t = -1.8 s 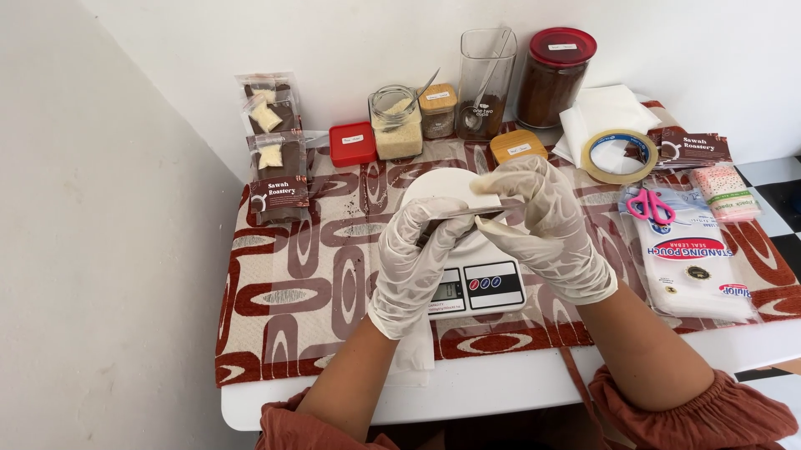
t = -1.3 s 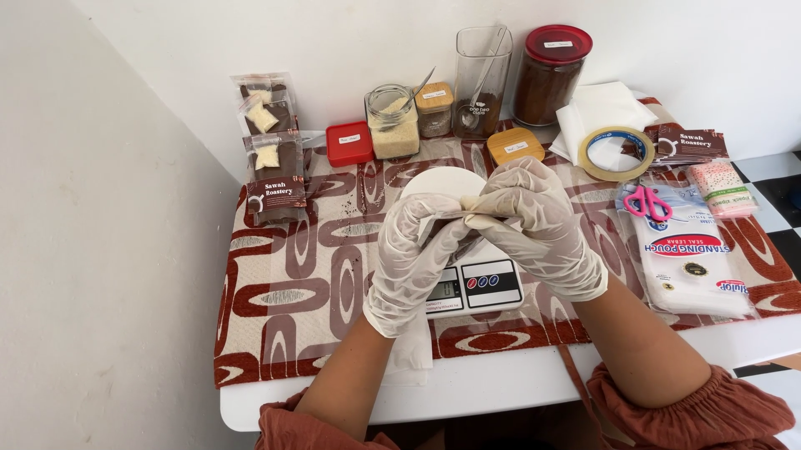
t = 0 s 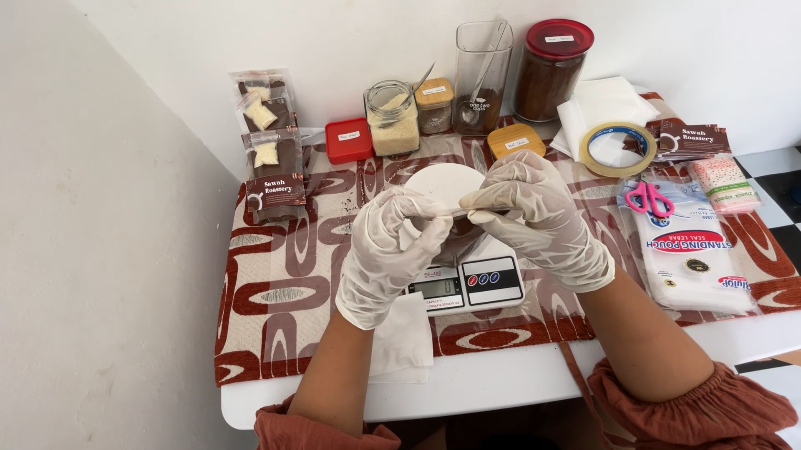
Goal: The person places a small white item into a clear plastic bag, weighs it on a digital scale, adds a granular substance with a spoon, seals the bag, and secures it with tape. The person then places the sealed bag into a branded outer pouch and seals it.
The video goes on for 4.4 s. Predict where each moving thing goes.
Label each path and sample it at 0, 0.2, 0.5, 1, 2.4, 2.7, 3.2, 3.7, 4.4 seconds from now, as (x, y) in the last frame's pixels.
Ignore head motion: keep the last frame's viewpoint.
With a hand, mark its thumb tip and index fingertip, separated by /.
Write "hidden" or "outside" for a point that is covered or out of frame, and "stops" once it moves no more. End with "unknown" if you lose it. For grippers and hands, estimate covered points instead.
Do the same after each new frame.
left hand: (440, 205)/(434, 206) (442, 206)/(439, 207) (459, 206)/(453, 210) (460, 211)/(443, 212) (460, 218)/(450, 205) (444, 206)/(431, 205) (446, 210)/(427, 201) (442, 210)/(424, 205) (419, 203)/(406, 197)
right hand: (467, 214)/(470, 200) (476, 207)/(470, 190) (465, 216)/(467, 205) (463, 216)/(464, 206) (460, 213)/(470, 209) (458, 223)/(468, 170) (459, 220)/(464, 199) (454, 230)/(464, 196) (467, 208)/(470, 197)

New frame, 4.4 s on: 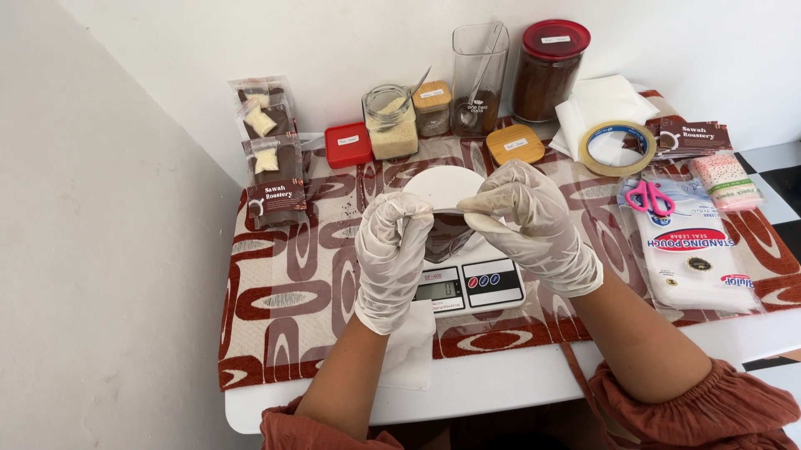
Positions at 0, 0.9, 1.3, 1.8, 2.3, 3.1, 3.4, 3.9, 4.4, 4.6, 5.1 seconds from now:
clear pouch of brown coffee powder: (449, 235) (449, 225) (446, 225) (445, 226) (456, 217) (465, 243) (464, 239) (475, 268) (479, 261) (481, 267) (484, 238)
left hand: (418, 206)/(405, 201) (434, 201)/(427, 196) (431, 194)/(419, 185) (416, 197)/(419, 194) (448, 216)/(441, 206) (462, 224)/(453, 215) (460, 231)/(478, 218) (465, 228)/(451, 253) (477, 225)/(461, 226) (484, 221)/(469, 213) (487, 202)/(473, 173)
right hand: (465, 211)/(468, 200) (484, 204)/(481, 193) (485, 192)/(486, 168) (499, 200)/(484, 125) (460, 209)/(467, 191) (470, 216)/(476, 211) (471, 219)/(478, 208) (468, 220)/(492, 231) (457, 236)/(461, 225) (461, 232)/(460, 223) (502, 196)/(482, 198)

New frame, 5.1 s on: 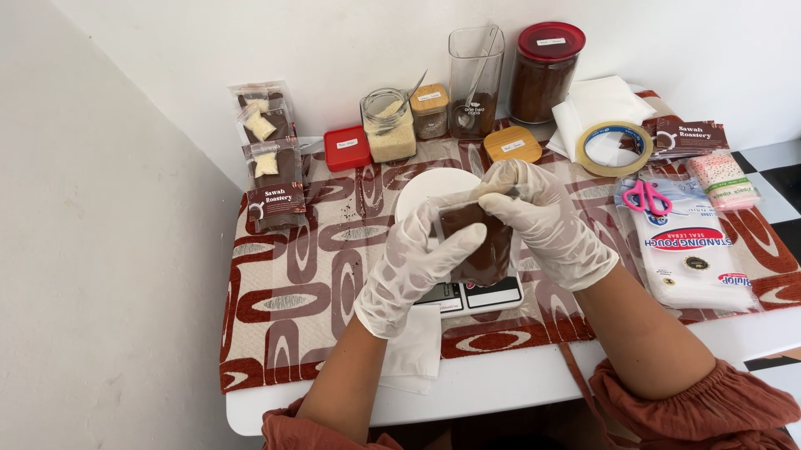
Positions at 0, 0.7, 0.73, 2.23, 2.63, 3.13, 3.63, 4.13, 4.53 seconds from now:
clear pouch of brown coffee powder: (478, 243) (492, 232) (501, 234) (558, 237) stops
pink pack of small plastic bags: (722, 181) (722, 181) (722, 181) (722, 181) (722, 181) (722, 181) (728, 177) (731, 174) (708, 263)
left hand: (480, 208)/(466, 178) (469, 207)/(461, 176) (463, 208)/(451, 177) (594, 358)/(566, 372) (589, 319)/(583, 309) (595, 336)/(595, 311) (685, 381)/(683, 322) (687, 327)/(722, 266) (670, 288)/(691, 232)
right hand: (496, 200)/(476, 203) (501, 181)/(498, 174) (511, 179)/(507, 173) (640, 276)/(648, 274) (602, 299)/(591, 277) (738, 218)/(732, 208) (733, 203)/(732, 204) (709, 203)/(736, 180) (697, 272)/(738, 233)

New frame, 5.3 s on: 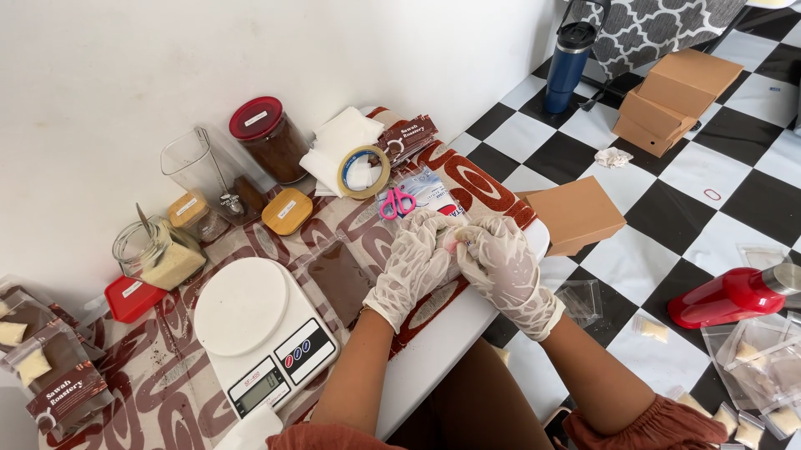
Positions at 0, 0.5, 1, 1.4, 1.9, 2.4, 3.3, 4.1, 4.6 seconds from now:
small clear zip bag: hidden hidden (479, 241) (311, 291) (141, 356) (151, 367) (152, 374) (152, 366) (144, 368)
left hand: (465, 252)/(444, 208) (450, 245)/(452, 220) (472, 269)/(446, 207) (311, 311)/(290, 279) (143, 363)/(126, 342) (169, 368)/(140, 347) (189, 361)/(152, 353) (161, 358)/(149, 357) (135, 367)/(142, 363)
right hand: (462, 246)/(452, 231) (452, 241)/(462, 241) (499, 227)/(495, 230) (319, 275)/(320, 278) (132, 342)/(137, 336) (150, 356)/(152, 340) (149, 373)/(145, 362) (148, 360)/(148, 352) (144, 367)/(144, 357)

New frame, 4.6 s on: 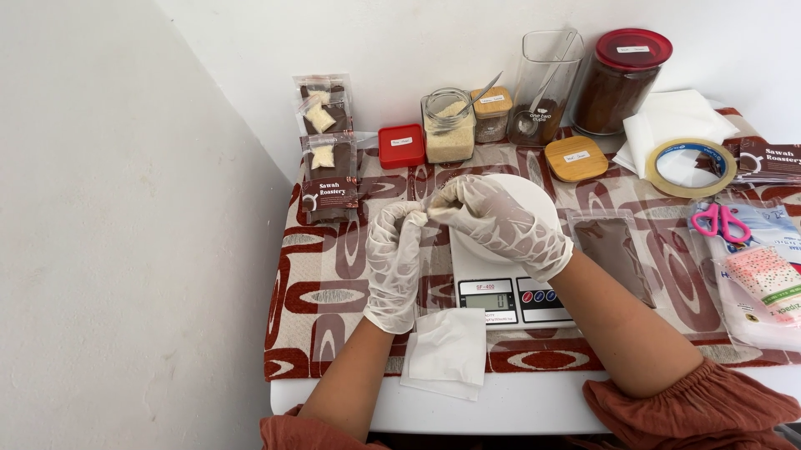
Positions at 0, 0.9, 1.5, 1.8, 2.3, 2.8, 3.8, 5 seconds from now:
small clear zip bag: (427, 217) (433, 220) (436, 217) (434, 217) (436, 216) (433, 222) (448, 222) (427, 218)
left hand: (417, 212)/(419, 212) (429, 210)/(440, 217) (440, 217)/(434, 220) (433, 210)/(435, 220) (435, 218)/(438, 219) (437, 229)/(434, 224) (455, 251)/(451, 199) (437, 229)/(422, 192)
right hand: (436, 218)/(436, 209) (424, 217)/(426, 217) (431, 216)/(429, 206) (433, 217)/(427, 204) (430, 217)/(431, 208) (441, 222)/(440, 216) (460, 236)/(467, 228) (431, 217)/(431, 205)

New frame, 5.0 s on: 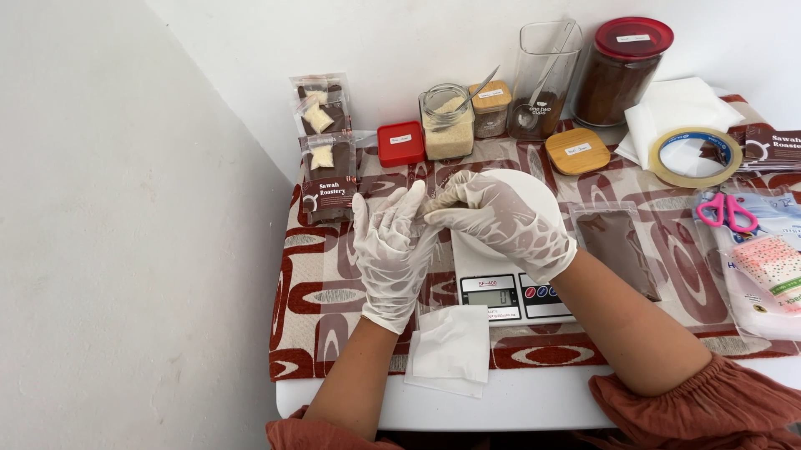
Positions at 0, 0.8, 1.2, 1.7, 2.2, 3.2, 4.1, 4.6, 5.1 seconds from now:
small clear zip bag: (424, 217) (434, 221) (436, 220) (442, 216) (439, 217) (435, 214) (429, 225) (420, 226) (421, 225)
small metal spoon: (477, 90) (477, 90) (477, 90) (453, 93) (473, 94) (494, 138) (454, 186) (469, 168) (464, 85)
left hand: (435, 229)/(419, 192) (442, 231)/(439, 204) (458, 225)/(430, 196) (463, 222)/(429, 193) (445, 208)/(418, 195) (458, 220)/(410, 192) (427, 214)/(423, 197) (435, 213)/(423, 192) (444, 223)/(426, 200)
right hand: (428, 217)/(428, 205) (441, 213)/(450, 199) (490, 116)/(505, 104) (452, 76)/(467, 87) (511, 70)/(493, 85) (528, 108)/(506, 119) (461, 169)/(450, 178) (483, 148)/(476, 157) (489, 88)/(474, 56)

